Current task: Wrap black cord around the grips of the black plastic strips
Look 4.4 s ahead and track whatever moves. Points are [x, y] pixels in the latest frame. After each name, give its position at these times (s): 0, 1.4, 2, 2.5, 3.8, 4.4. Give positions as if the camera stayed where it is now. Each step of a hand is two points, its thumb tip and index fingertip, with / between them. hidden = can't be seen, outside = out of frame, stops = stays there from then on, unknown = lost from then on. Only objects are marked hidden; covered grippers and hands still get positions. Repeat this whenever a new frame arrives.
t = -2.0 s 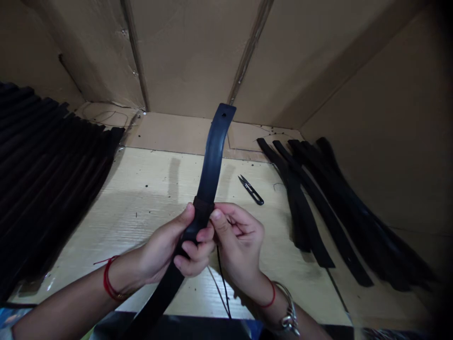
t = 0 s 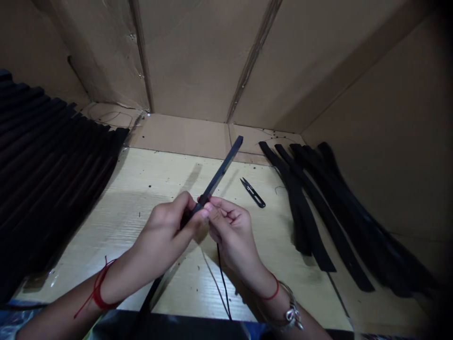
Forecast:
curved black plastic strip: [190, 215] [193, 222] [194, 227] [198, 226] [195, 217] [196, 245]
black cord: [220, 263] [223, 260] [225, 260] [222, 261] [222, 261] [222, 271]
left hand: [206, 211]/[193, 217] [206, 203]/[206, 225] [204, 200]/[205, 223] [207, 209]/[209, 226] [216, 217]/[212, 219] [205, 217]/[209, 257]
right hand: [205, 202]/[206, 207] [210, 203]/[208, 197] [212, 200]/[211, 204] [211, 205]/[202, 206] [206, 201]/[202, 200] [216, 220]/[194, 209]

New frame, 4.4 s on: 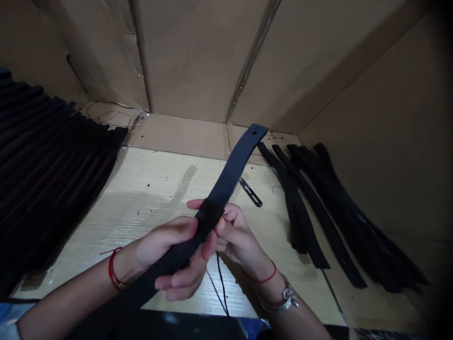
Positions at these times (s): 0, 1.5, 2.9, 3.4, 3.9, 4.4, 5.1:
curved black plastic strip: [194, 241] [196, 215] [202, 228] [195, 218] [199, 222] [196, 221] [194, 241]
black cord: [219, 266] [224, 254] [227, 263] [224, 258] [226, 258] [223, 254] [218, 263]
left hand: [203, 214]/[206, 253] [214, 217]/[204, 224] [220, 237]/[214, 241] [202, 219]/[192, 238] [199, 204]/[210, 226] [201, 203]/[210, 232] [199, 211]/[204, 247]
right hand: [213, 217]/[193, 207] [212, 196]/[205, 192] [220, 200]/[214, 207] [216, 202]/[216, 205] [223, 202]/[217, 212] [213, 200]/[212, 208] [215, 212]/[202, 208]

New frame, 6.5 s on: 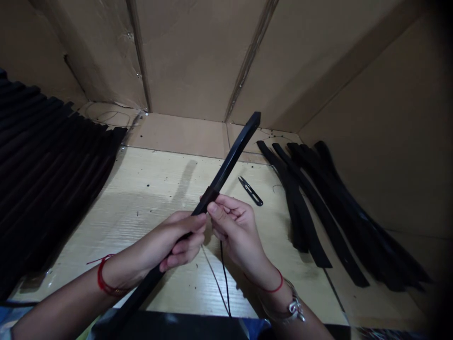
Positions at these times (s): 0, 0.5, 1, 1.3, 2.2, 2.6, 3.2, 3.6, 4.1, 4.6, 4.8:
curved black plastic strip: [195, 217] [194, 249] [193, 223] [193, 228] [194, 234] [189, 230] [187, 232] [192, 233] [189, 229] [204, 230] [226, 157]
black cord: [222, 260] [223, 274] [220, 264] [225, 261] [222, 264] [222, 265] [222, 263] [224, 264] [224, 259] [230, 269] [256, 238]
left hand: [209, 212]/[191, 238] [200, 226]/[183, 270] [205, 224]/[193, 246] [206, 211]/[206, 235] [205, 211]/[205, 234] [201, 218]/[191, 244] [196, 202]/[194, 236] [196, 202]/[196, 239] [194, 197]/[202, 219] [208, 200]/[213, 242] [237, 165]/[221, 184]
right hand: [207, 204]/[203, 207] [216, 225]/[193, 214] [209, 213]/[197, 206] [208, 206]/[205, 209] [205, 216]/[197, 213] [201, 216]/[197, 218] [203, 211]/[206, 214] [205, 209]/[212, 219] [209, 204]/[206, 202] [218, 208]/[204, 201] [242, 139]/[232, 151]

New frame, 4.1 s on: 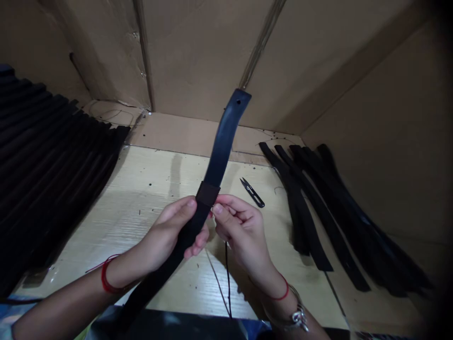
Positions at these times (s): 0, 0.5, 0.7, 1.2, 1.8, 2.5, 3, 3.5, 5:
curved black plastic strip: [193, 229] [208, 230] [232, 158] [290, 92] [259, 125] [267, 117] [265, 112] [257, 100] [283, 79]
black cord: [226, 259] [233, 268] [261, 238] [316, 216] [285, 222] [285, 224] [286, 223] [262, 205] [262, 209]
left hand: [198, 197]/[205, 219] [212, 200]/[216, 242] [243, 166]/[225, 184] [311, 86]/[255, 143] [268, 95]/[247, 170] [281, 102]/[247, 152] [266, 102]/[240, 159] [261, 105]/[235, 135] [271, 108]/[236, 147]
right hand: [212, 204]/[209, 202] [223, 208]/[208, 200] [249, 140]/[238, 152] unknown

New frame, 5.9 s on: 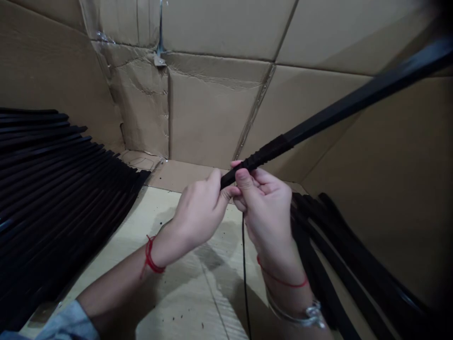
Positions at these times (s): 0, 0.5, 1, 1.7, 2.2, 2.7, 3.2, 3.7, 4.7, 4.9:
curved black plastic strip: [253, 161] [246, 162] [249, 164] [249, 160] [249, 154] [253, 162] [247, 148] [260, 151] [274, 155] [261, 148]
black cord: [243, 246] [246, 244] [249, 245] [242, 243] [247, 247] [252, 249] [254, 251] [240, 250] [250, 250] [243, 253]
left hand: [245, 178]/[227, 194] [240, 175]/[225, 190] [237, 172]/[232, 201] [232, 167]/[229, 190] [237, 173]/[231, 199] [238, 173]/[230, 207] [232, 169]/[229, 210] [221, 157]/[221, 204] [241, 173]/[246, 213] [224, 163]/[227, 200]
right hand: [244, 165]/[241, 170] [243, 162]/[240, 175] [238, 168]/[235, 172] [239, 167]/[237, 176] [240, 166]/[241, 171] [236, 168]/[232, 178] [231, 171]/[228, 170] [241, 168]/[242, 192] [229, 177]/[227, 181] [234, 174]/[238, 185]

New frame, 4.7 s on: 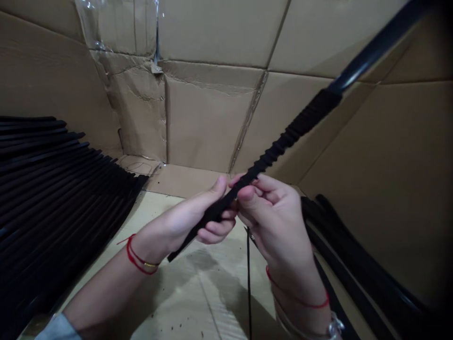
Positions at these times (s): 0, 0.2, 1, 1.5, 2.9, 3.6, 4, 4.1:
curved black plastic strip: [268, 159] [255, 153] [278, 157] [261, 157] [308, 167] [307, 173] [275, 173] [276, 167]
black cord: [248, 253] [241, 256] [251, 265] [257, 263] [298, 259] [305, 256] [285, 256] [276, 252]
left hand: [237, 176]/[243, 216] [221, 167]/[224, 203] [232, 175]/[225, 206] [228, 174]/[232, 217] [254, 195]/[246, 232] [246, 188]/[232, 246] [232, 189]/[212, 222] [231, 184]/[210, 208]
right hand: [226, 181]/[224, 185] [230, 178]/[234, 188] [235, 174]/[233, 186] [225, 183]/[227, 193] [327, 160]/[285, 161] [324, 172]/[276, 166] [281, 165]/[255, 168] [289, 162]/[264, 162]

